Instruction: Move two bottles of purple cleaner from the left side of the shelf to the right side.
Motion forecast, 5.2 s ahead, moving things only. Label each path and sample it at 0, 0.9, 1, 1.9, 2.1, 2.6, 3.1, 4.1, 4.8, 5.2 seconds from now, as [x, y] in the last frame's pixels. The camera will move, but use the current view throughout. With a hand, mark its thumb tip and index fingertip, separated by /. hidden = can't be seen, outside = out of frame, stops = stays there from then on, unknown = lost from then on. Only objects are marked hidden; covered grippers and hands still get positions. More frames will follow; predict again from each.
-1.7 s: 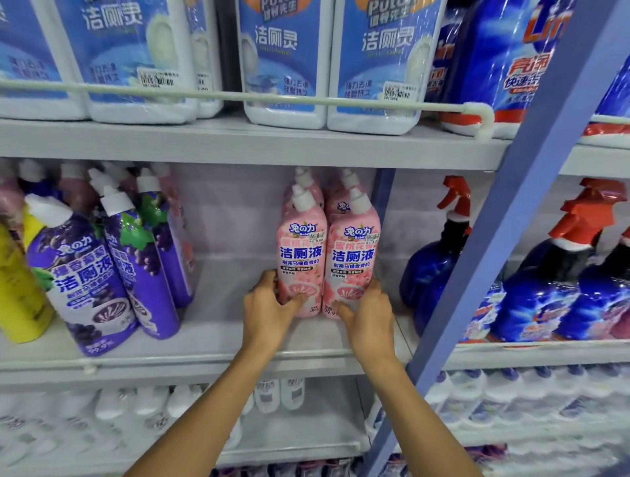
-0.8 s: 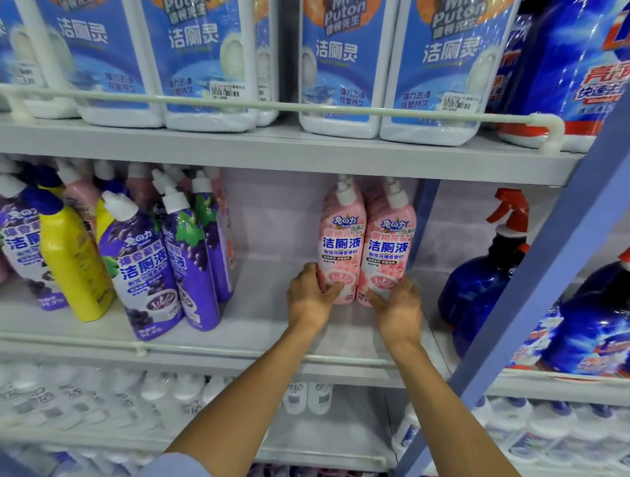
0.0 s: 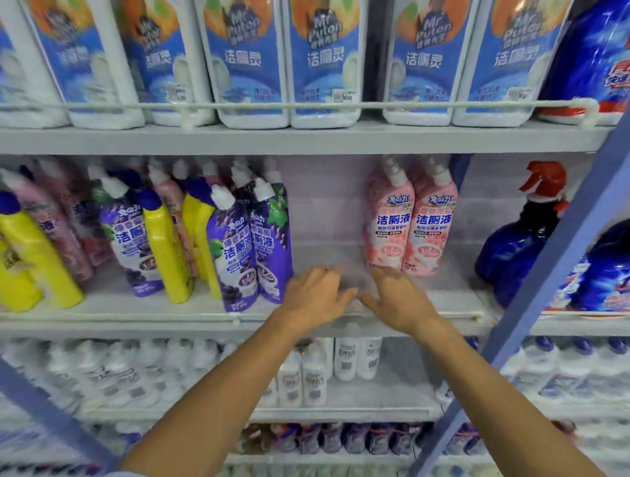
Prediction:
purple cleaner bottle: [233, 254] [228, 255] [229, 254] [192, 261] [153, 260] [84, 258] [73, 259] [68, 257] stops
purple cleaner bottle: [271, 244] [264, 245] [266, 244] [236, 254] [200, 256] [128, 254] [104, 255] [105, 234] stops
purple cleaner bottle: [280, 207] [280, 207] [280, 207] [280, 207] [280, 207] [280, 207] [280, 207] [280, 207] [276, 223] [280, 229]
left hand: [355, 288]/[336, 272] [225, 242]/[205, 237] [231, 242]/[211, 230] [187, 259]/[179, 226] [143, 259]/[143, 225] [68, 257]/[79, 226] [59, 257]/[62, 225] [225, 286]/[207, 242] [213, 239]/[194, 212] [214, 241]/[198, 212]
right hand: [358, 292]/[371, 277] [260, 235]/[278, 214] [263, 232]/[283, 210] [228, 252]/[252, 237] [194, 255]/[221, 238] [131, 254]/[160, 241] [116, 256]/[145, 247] [267, 291]/[286, 245] [272, 206]/[291, 193] [279, 214]/[294, 206]

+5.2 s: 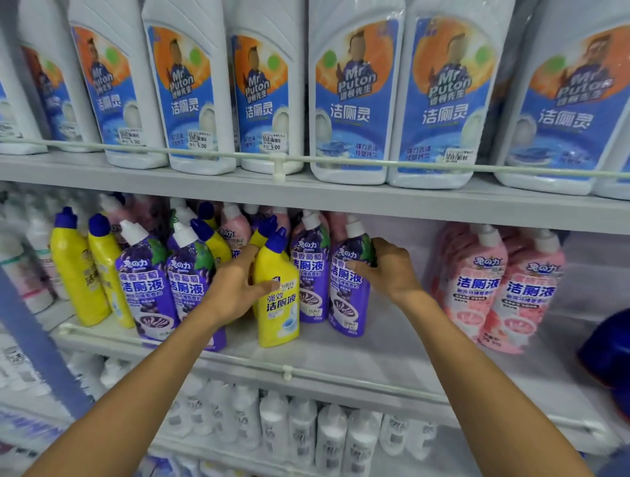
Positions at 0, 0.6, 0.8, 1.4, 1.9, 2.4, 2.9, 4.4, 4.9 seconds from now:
yellow bottle with blue cap: [277, 293] [239, 305] [235, 304] [223, 301] [223, 304] [223, 293] stops
purple cleaner bottle: [350, 280] [330, 306] [306, 295] [249, 285] [257, 287] [276, 279] stops
purple cleaner bottle: [311, 269] [311, 269] [311, 269] [311, 269] [311, 269] [311, 269] [311, 269] [314, 271] [323, 285]
pink cleaner bottle: hidden [341, 247] [341, 247] [341, 247] [341, 247] [341, 247] [341, 247] [377, 288] [396, 300]
left hand: [279, 285]/[267, 252] [243, 297]/[220, 282] [243, 292]/[217, 279] [235, 291]/[203, 285] [234, 290]/[203, 285] [252, 333]/[223, 302] [325, 289]/[301, 263] [329, 252]/[299, 238] [336, 270]/[313, 251]
right hand: [349, 262]/[364, 255] [317, 304]/[327, 289] [297, 281]/[307, 276] [249, 269]/[265, 265] [255, 273]/[271, 275] [302, 302]/[315, 282] [341, 281]/[353, 256] [382, 276]/[375, 257] [399, 315]/[404, 294]

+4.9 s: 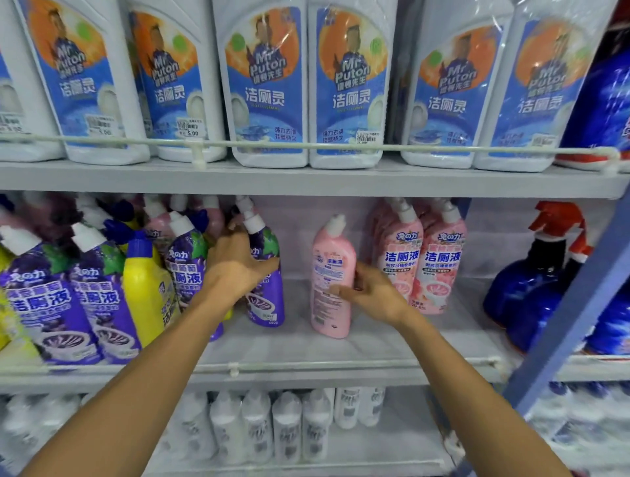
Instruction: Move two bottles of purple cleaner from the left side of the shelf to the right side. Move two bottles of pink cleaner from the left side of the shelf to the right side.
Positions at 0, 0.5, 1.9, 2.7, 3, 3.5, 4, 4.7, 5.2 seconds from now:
purple cleaner bottle: [263, 275] [238, 292] [213, 293] [207, 295] stops
pink cleaner bottle: [333, 279] [356, 283] [363, 283] [458, 272] stops
left hand: [274, 259]/[249, 242] [251, 276]/[216, 253] [231, 288]/[189, 265] [225, 290]/[185, 266] [225, 290]/[184, 265] [223, 296]/[178, 266] [317, 390]/[288, 361] [295, 281]/[271, 262] [282, 278]/[259, 253]
right hand: [337, 294]/[340, 275] [346, 292]/[365, 281] [335, 301]/[375, 276] [425, 284]/[470, 278] [427, 285]/[470, 275] [434, 307]/[468, 286] [381, 359]/[386, 327] [296, 261]/[295, 237] [248, 237]/[259, 224]

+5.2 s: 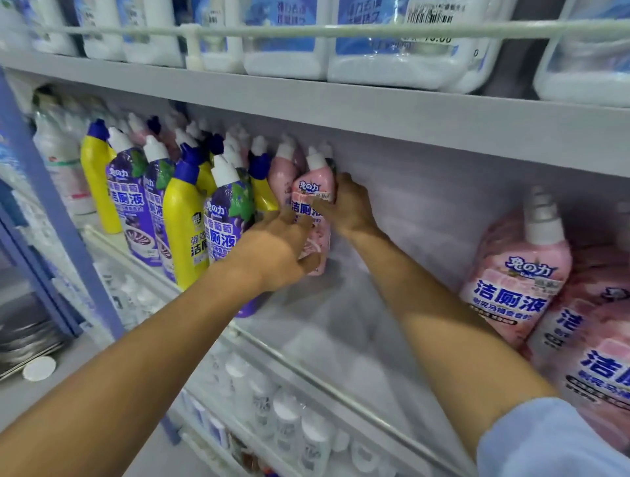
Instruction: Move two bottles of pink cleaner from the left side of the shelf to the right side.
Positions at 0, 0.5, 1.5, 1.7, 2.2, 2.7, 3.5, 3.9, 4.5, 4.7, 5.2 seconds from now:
pink cleaner bottle: [314, 208] [361, 241] [379, 255] [380, 255] [388, 264] [387, 287] [379, 311] [380, 312] [377, 311] [389, 320] [467, 362]
pink cleaner bottle: [283, 177] [283, 177] [288, 203] [289, 205] [299, 217] [299, 229] [289, 285] [284, 282] [288, 278] [288, 278] [317, 286]
left hand: [317, 257]/[307, 220] [326, 234]/[304, 223] [300, 176]/[280, 153] [301, 176]/[283, 151] [311, 182]/[309, 157] [319, 204]/[319, 177] [306, 229]/[306, 205] [307, 223]/[314, 208] [311, 238]/[299, 226] [296, 271]/[305, 230] [350, 278]/[323, 226]
right hand: [305, 200]/[329, 190] [359, 222]/[380, 213] [378, 233]/[400, 223] [379, 233]/[402, 223] [389, 244]/[414, 237] [385, 267]/[417, 261] [377, 294]/[413, 281] [380, 293]/[414, 276] [380, 296]/[413, 279] [395, 306]/[423, 287] [483, 362]/[512, 332]

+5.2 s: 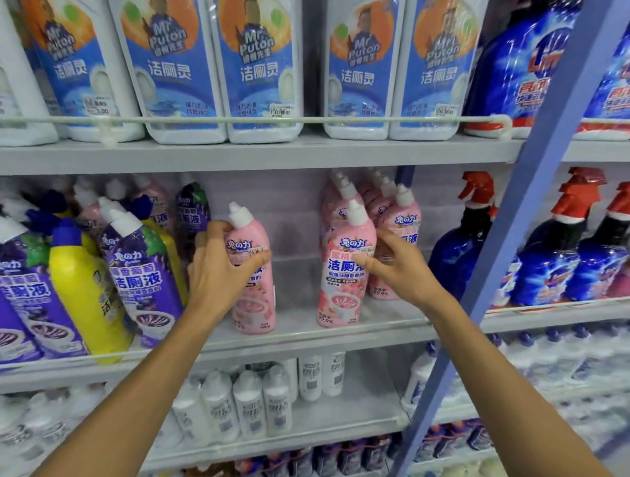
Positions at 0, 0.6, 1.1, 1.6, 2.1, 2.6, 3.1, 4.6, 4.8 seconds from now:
pink cleaner bottle: [346, 268] [354, 267] [404, 264] [408, 260] stops
pink cleaner bottle: [250, 272] [286, 267] [349, 255] [343, 248] [343, 248] [349, 247] stops
left hand: [271, 255]/[234, 231] [303, 284]/[276, 262] [358, 279]/[334, 257] [347, 279]/[328, 261] [347, 279]/[328, 263] [352, 278]/[334, 265] [351, 278]/[335, 268] [337, 312]/[322, 288] [322, 324]/[305, 296]
right hand: [353, 260]/[357, 242] [369, 285]/[372, 267] [393, 288]/[426, 263] [395, 289]/[416, 263] [392, 289]/[407, 269] [390, 289]/[405, 269] [392, 290]/[406, 271] [390, 310]/[412, 301] [355, 320]/[372, 296]

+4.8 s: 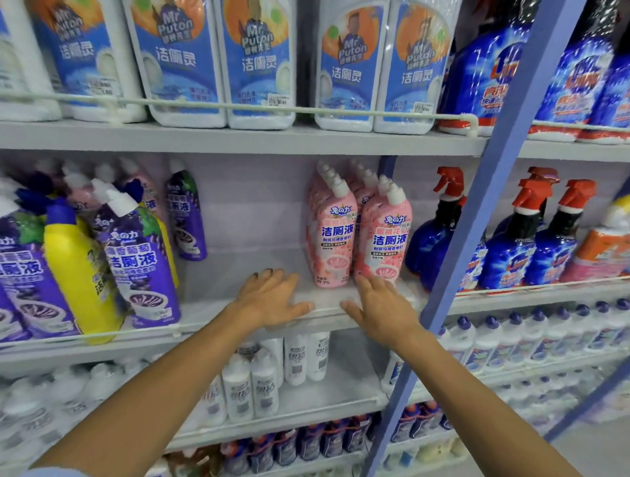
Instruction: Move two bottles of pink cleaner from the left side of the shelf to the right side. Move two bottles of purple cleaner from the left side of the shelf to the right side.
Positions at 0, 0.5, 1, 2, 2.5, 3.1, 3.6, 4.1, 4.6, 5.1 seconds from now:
yellow bottle with blue cap: [82, 275] [82, 275] [82, 275] [81, 274] [94, 275] stops
purple cleaner bottle: [138, 264] [138, 264] [138, 264] [138, 264] [211, 247] [219, 225] [218, 217] stops
left hand: [309, 303]/[292, 280] [226, 310]/[204, 286] [165, 297]/[126, 272] [83, 252]/[48, 242] [88, 254]/[69, 231] [100, 261]/[66, 236] [99, 260]/[66, 236] [98, 260]/[64, 234] [97, 259]/[62, 243] [96, 260]/[58, 251]
right hand: [340, 299]/[354, 278] [244, 298]/[256, 266] [217, 283]/[218, 247] [125, 249]/[142, 232] [201, 231]/[216, 217] [209, 231]/[226, 219] [208, 221]/[225, 210] [212, 226]/[228, 215] [214, 228]/[229, 217] [219, 227]/[236, 222]

